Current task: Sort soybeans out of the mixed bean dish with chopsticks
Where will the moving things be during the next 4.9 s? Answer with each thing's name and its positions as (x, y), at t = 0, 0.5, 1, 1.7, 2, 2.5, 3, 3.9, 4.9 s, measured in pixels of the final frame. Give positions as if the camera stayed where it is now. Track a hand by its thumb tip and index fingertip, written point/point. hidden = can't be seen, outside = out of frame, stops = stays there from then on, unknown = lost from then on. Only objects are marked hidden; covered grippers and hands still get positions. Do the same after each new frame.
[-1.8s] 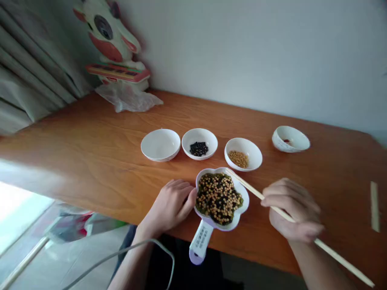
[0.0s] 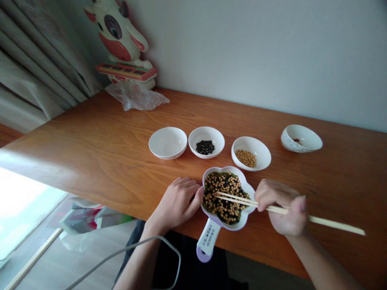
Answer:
pair of wooden chopsticks: (283, 211) (307, 206) (316, 208) (276, 226) (278, 221) (280, 219) (279, 211) (279, 206) (279, 207)
right hand: (301, 201)/(261, 216) (353, 205)/(283, 203) (353, 229)/(287, 196) (295, 242)/(253, 220) (293, 226)/(254, 216) (296, 222)/(256, 216) (301, 209)/(259, 210) (300, 198)/(260, 207) (298, 199)/(258, 207)

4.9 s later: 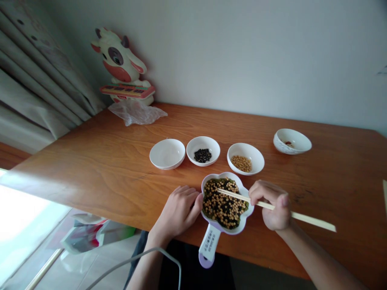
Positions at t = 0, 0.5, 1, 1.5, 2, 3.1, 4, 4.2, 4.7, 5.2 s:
pair of wooden chopsticks: (272, 208) (269, 208) (269, 208) (279, 215) (269, 208) (268, 206) (268, 206) (268, 206) (267, 205) (269, 211)
right hand: (286, 198)/(255, 210) (286, 200)/(254, 210) (281, 199)/(252, 210) (295, 212)/(258, 214) (280, 199)/(252, 209) (281, 196)/(252, 208) (275, 194)/(251, 209) (278, 195)/(252, 210) (277, 193)/(251, 208) (271, 200)/(253, 212)

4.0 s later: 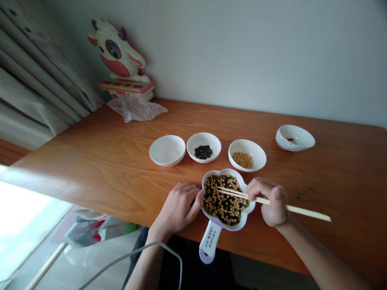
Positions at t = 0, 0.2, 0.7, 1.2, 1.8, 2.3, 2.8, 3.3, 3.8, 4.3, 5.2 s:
right hand: (277, 191)/(252, 206) (280, 192)/(253, 206) (279, 190)/(252, 204) (273, 197)/(254, 208) (258, 190)/(252, 205) (265, 187)/(248, 197) (275, 186)/(251, 199) (282, 189)/(252, 200) (267, 186)/(250, 201) (272, 185)/(250, 201) (271, 181)/(250, 201)

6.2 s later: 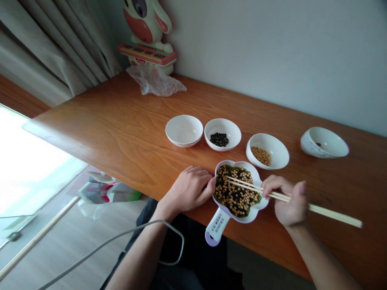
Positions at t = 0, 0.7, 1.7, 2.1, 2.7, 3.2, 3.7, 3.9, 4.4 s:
pair of wooden chopsticks: (288, 199) (291, 200) (288, 196) (281, 193) (276, 186) (288, 175) (304, 149) (299, 148) (298, 151)
right hand: (304, 185)/(265, 199) (312, 186)/(268, 198) (295, 177)/(266, 194) (268, 178)/(261, 188) (261, 178)/(260, 182) (273, 167)/(262, 175) (278, 139)/(278, 162) (276, 138)/(279, 163) (281, 136)/(284, 167)

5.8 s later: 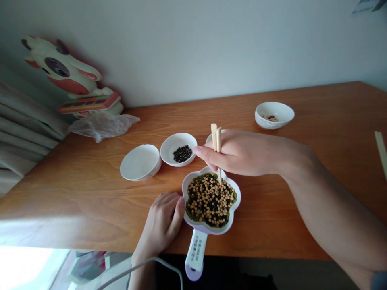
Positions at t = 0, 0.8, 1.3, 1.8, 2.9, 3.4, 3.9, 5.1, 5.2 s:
pair of wooden chopsticks: (218, 153) (230, 154) (218, 159) (215, 161) (281, 100) (256, 124) (234, 144) (220, 154) (220, 155)
right hand: (196, 150)/(220, 170) (195, 155)/(224, 179) (184, 160)/(217, 184) (183, 159)/(214, 184) (242, 86)/(247, 132) unknown

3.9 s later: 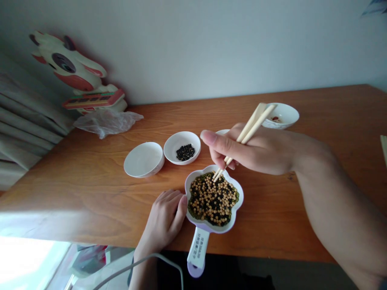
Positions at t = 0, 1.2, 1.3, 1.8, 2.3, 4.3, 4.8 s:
pair of wooden chopsticks: (241, 143) (226, 153) (225, 154) (226, 153) (225, 153) hidden (280, 105)
right hand: (204, 136)/(227, 169) (195, 152)/(221, 173) stops

